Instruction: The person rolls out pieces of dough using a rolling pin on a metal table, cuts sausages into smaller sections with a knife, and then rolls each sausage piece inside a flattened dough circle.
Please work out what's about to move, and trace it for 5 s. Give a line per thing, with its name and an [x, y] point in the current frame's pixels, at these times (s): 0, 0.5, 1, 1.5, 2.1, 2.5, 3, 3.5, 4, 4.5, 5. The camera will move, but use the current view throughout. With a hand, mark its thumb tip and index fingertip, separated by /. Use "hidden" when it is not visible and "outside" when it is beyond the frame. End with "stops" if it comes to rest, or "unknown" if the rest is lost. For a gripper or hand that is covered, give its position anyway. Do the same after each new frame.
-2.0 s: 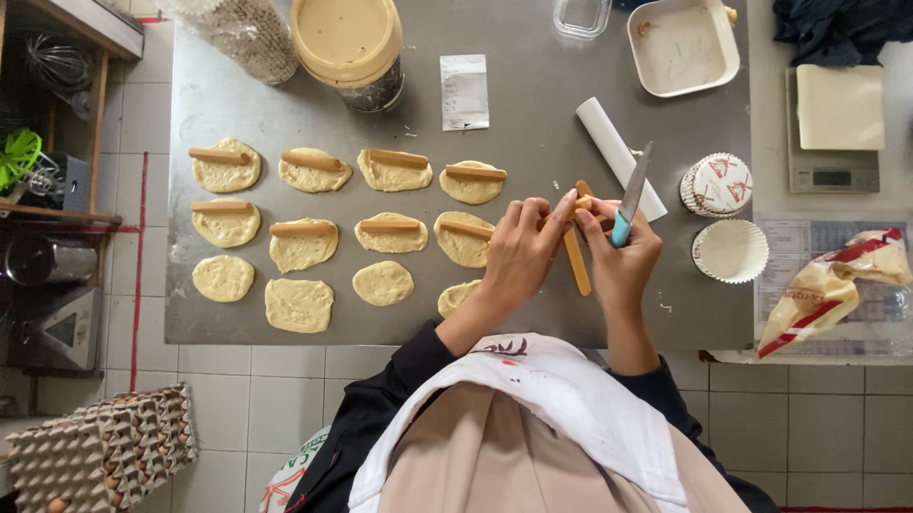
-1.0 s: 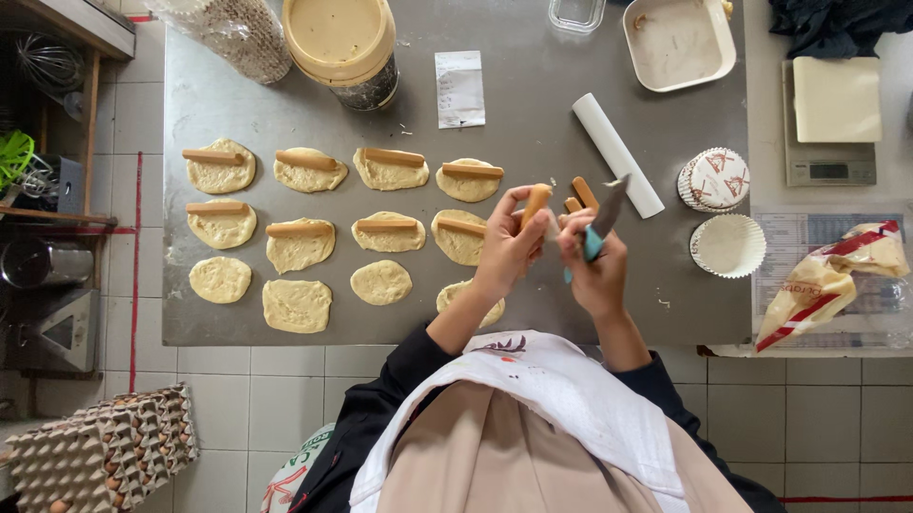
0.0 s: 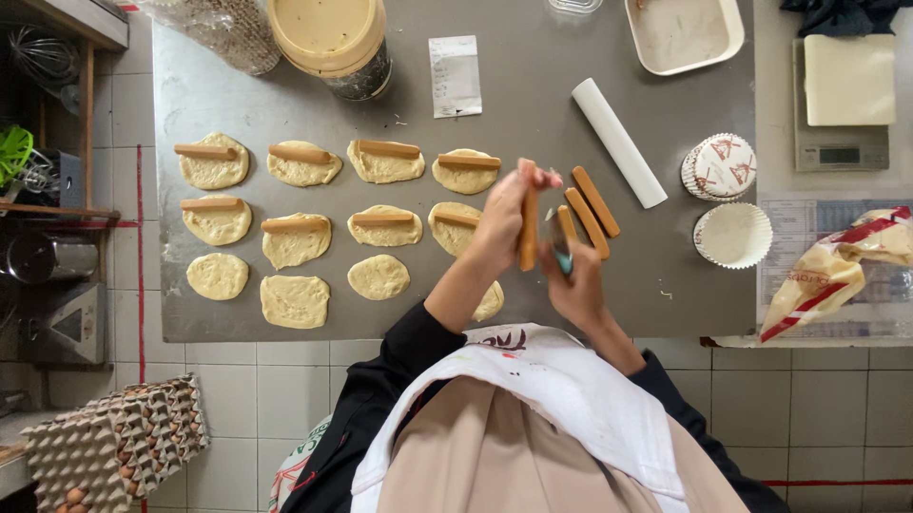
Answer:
knife with teal handle: [561, 251] [679, 259] [592, 250] [602, 255] [591, 257] [585, 248] [596, 250] [609, 252] [605, 247] [551, 198] [635, 181]
sausage: [528, 225] [537, 193] [507, 184] [516, 190] stops
sausage: [566, 225] [566, 225] [566, 225] [550, 220] [548, 222] [542, 217] [572, 231] [543, 232] [544, 232] [544, 220] [543, 209]
clear plastic sausage casing: hidden [641, 236] [672, 244] stops
left hand: [517, 162]/[533, 182] [544, 194]/[535, 162] [551, 205]/[535, 200] [548, 227]/[558, 214] [551, 230]/[546, 206] [547, 223]/[541, 200] [573, 242]/[572, 216] [554, 232]/[547, 209] [557, 235]/[548, 210] [580, 254]/[581, 246] [551, 215]/[545, 172]
right hand: [538, 245]/[546, 262] [664, 256]/[695, 262] [566, 252]/[574, 256] [613, 272]/[613, 242] [602, 275]/[602, 243] [588, 259]/[586, 232] [668, 192]/[671, 161] [629, 265]/[619, 238] [621, 260]/[617, 232] [571, 217]/[564, 194] [582, 202]/[588, 185]

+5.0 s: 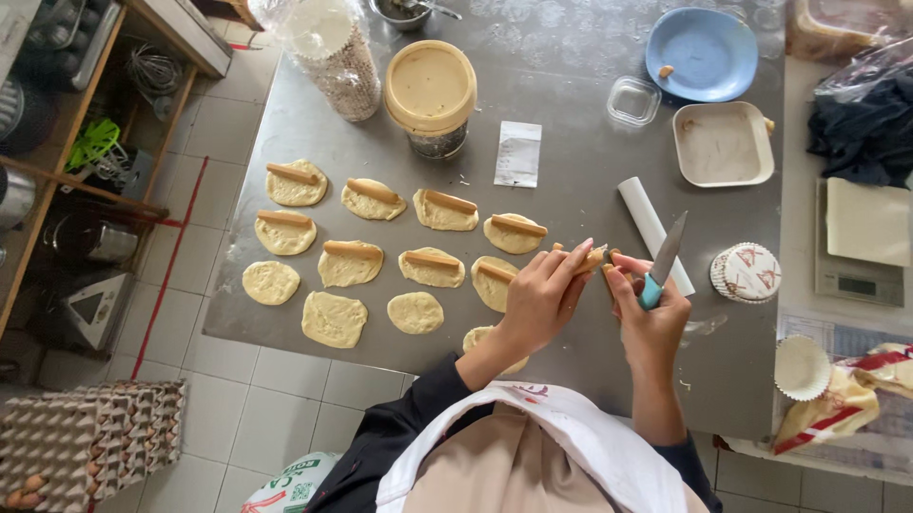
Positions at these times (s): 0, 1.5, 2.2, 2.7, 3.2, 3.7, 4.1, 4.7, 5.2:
knife with teal handle: [660, 264] [635, 296] [594, 302] [597, 331] [611, 328] [720, 368] [763, 366] [686, 347] [679, 321]
sausage: [589, 259] [589, 284] [545, 316] [536, 284] [580, 286] [569, 269] [538, 319] [557, 310] [580, 298]
sausage: [615, 293] [615, 293] [615, 293] [615, 293] [615, 293] [615, 293] [615, 293] [605, 303] [592, 268]
left hand: [586, 276]/[588, 238] [586, 290]/[594, 259] [559, 259]/[567, 277] [520, 217]/[531, 240] [557, 223]/[569, 245] [576, 272]/[569, 252] [614, 288]/[580, 278] [593, 276]/[605, 273] [580, 272]/[594, 277]
right hand: [612, 272]/[619, 260] [594, 298]/[599, 297] [560, 318]/[562, 318] [578, 353]/[573, 357] [590, 330]/[580, 343] [704, 364]/[712, 388] [743, 354]/[764, 361] [675, 348]/[684, 334] [676, 328]/[679, 301]

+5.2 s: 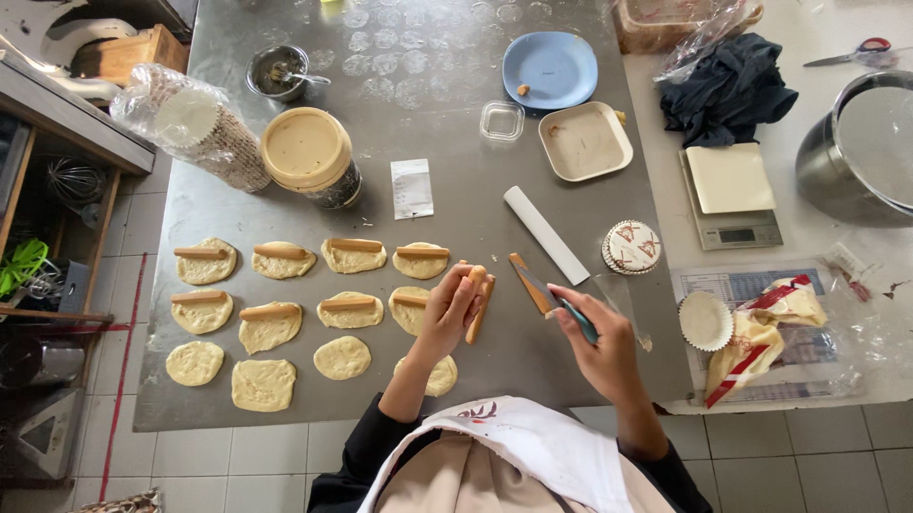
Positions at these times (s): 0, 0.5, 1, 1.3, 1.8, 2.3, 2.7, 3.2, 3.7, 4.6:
knife with teal handle: [559, 304] [535, 304] [524, 298] [518, 294] [515, 291] [498, 268] [501, 271] [509, 283] [480, 256] [532, 279]
sausage: [476, 275] [469, 288] [462, 281] [456, 277] [455, 270] [452, 245] [443, 240] [458, 261] [447, 245] [462, 255]
left hand: [467, 281]/[483, 283] [477, 293]/[479, 284] [480, 289]/[467, 266] [473, 283]/[459, 264] [471, 277]/[460, 257] [459, 253]/[449, 240] [448, 248]/[443, 238] [464, 266]/[457, 250] [455, 253]/[448, 240] [469, 262]/[462, 251]
right hand: [556, 310]/[555, 285] [546, 317]/[543, 291] [544, 311]/[535, 284] [535, 305]/[528, 279] [527, 299]/[521, 278] [504, 275]/[503, 258] [498, 271]/[493, 260] [515, 288]/[512, 270] [495, 269]/[495, 253] [521, 274]/[520, 262]

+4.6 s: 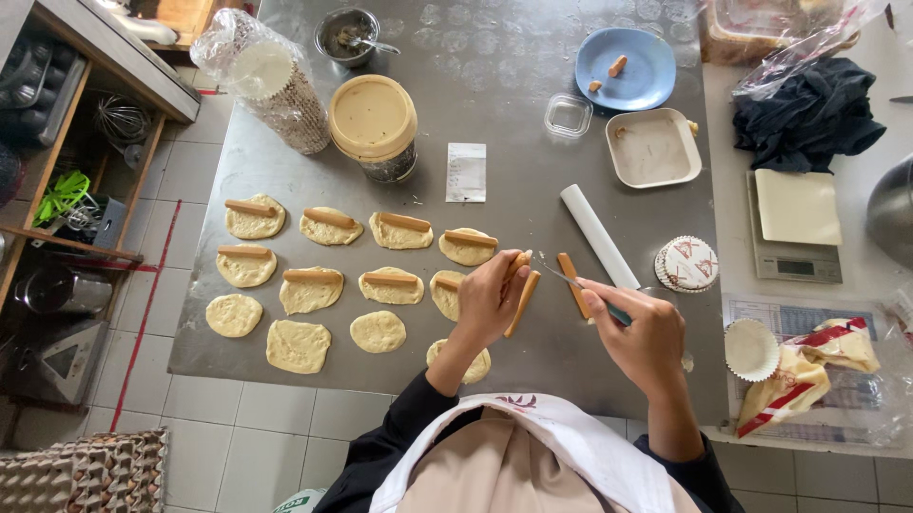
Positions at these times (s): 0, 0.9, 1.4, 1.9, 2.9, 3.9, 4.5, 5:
knife with teal handle: [593, 296] [534, 218] [588, 250] [586, 271] [577, 296] [726, 344] [698, 346] [598, 297]
sausage: [521, 259] [537, 259] [546, 258] [550, 262] [537, 269] [522, 259] [534, 280] [550, 311]
sausage: [573, 284] [573, 284] [573, 284] [573, 284] [573, 284] [573, 284] [565, 277] [558, 272]
clear plastic sausage casing: hidden hidden hidden hidden hidden [652, 340] [645, 340] [689, 340]
left hand: [528, 267]/[521, 255] [559, 315]/[558, 306] [545, 275]/[539, 252] [545, 276]/[543, 250] [533, 273]/[541, 274] [524, 267]/[528, 262] [587, 289]/[595, 280] [558, 278]/[568, 255]
right hand: [584, 290]/[582, 277] [547, 245]/[548, 230] [557, 259]/[559, 250] [560, 259]/[565, 260] [548, 308]/[546, 309] [689, 350]/[696, 355] [679, 331]/[698, 327] [622, 340]/[618, 308]

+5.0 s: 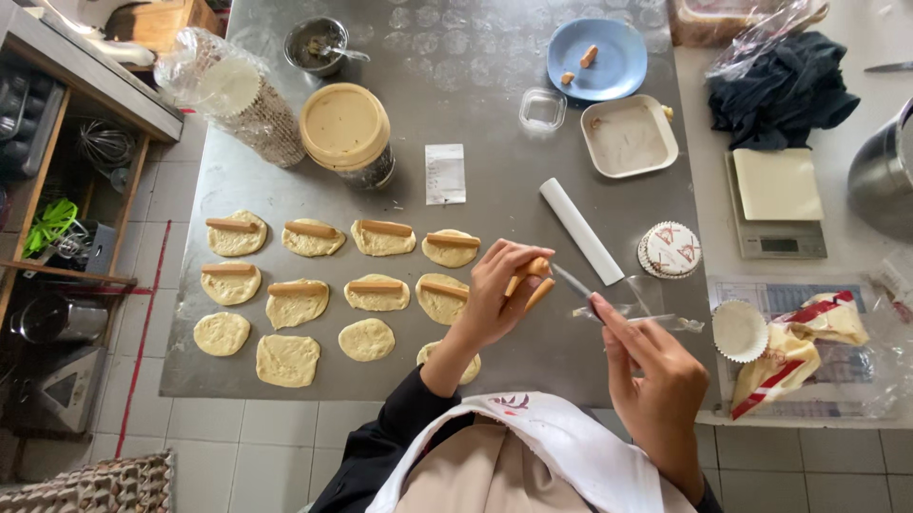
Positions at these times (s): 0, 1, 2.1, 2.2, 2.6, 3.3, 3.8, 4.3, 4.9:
knife with teal handle: [578, 288] [568, 316] [547, 276] [560, 260] [649, 263] [599, 247] [567, 291] [553, 283] [586, 238]
sausage: [535, 266] [525, 283] [515, 256] [518, 258] [527, 267] [539, 280] [504, 270] [508, 267] [530, 248]
left hand: [539, 272]/[545, 249] [535, 291]/[524, 274] [519, 261]/[515, 255] [523, 264]/[520, 268] [540, 275]/[529, 253] [547, 292]/[538, 270] [505, 273]/[505, 260] [517, 277]/[506, 259] [527, 269]/[523, 232]
right hand: [605, 328]/[598, 296] [596, 345]/[587, 319] [570, 304]/[563, 279] [577, 281]/[571, 252] [628, 258]/[616, 227] [566, 263]/[559, 269] [581, 307]/[577, 277] [572, 298]/[571, 269] [550, 249]/[562, 237]

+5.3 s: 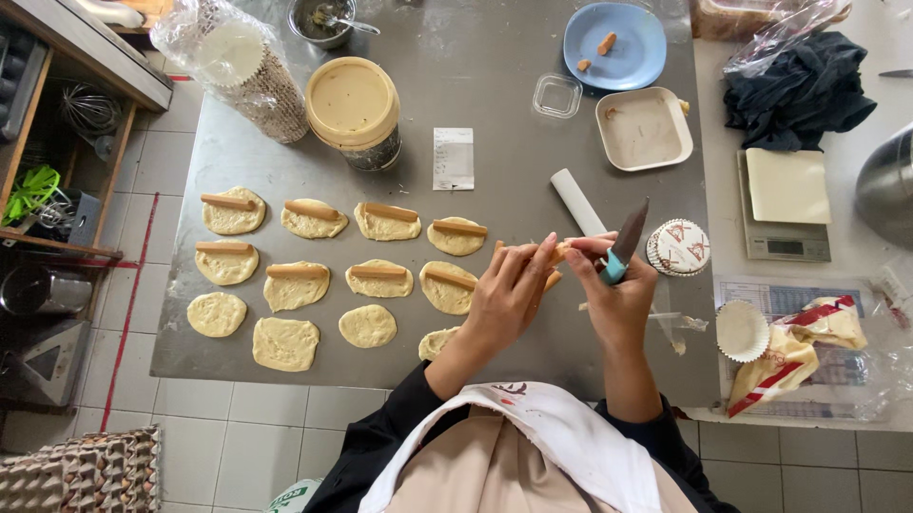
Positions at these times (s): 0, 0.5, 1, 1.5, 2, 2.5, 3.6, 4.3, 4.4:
knife with teal handle: [623, 247] [602, 275] [617, 254] [641, 259] [621, 261] [556, 295] [546, 314] [536, 325] [535, 328]
sausage: [556, 254] [535, 232] [544, 258] [554, 262] [554, 263] [511, 289] [487, 299] [504, 319] [500, 322]
left hand: [550, 273]/[550, 234] [533, 258]/[532, 219] [544, 271]/[540, 229] [550, 274]/[546, 236] [549, 274]/[546, 251] [508, 252]/[525, 255] [455, 223]/[474, 262] [477, 235]/[493, 277] [473, 237]/[488, 280]
right hand: [570, 250]/[573, 242] [568, 266]/[569, 270] [577, 258]/[569, 263] [577, 257]/[573, 255] [577, 262]/[572, 265] [531, 299]/[535, 302] [521, 335]/[523, 345] [521, 318]/[523, 316] [516, 322]/[522, 320]

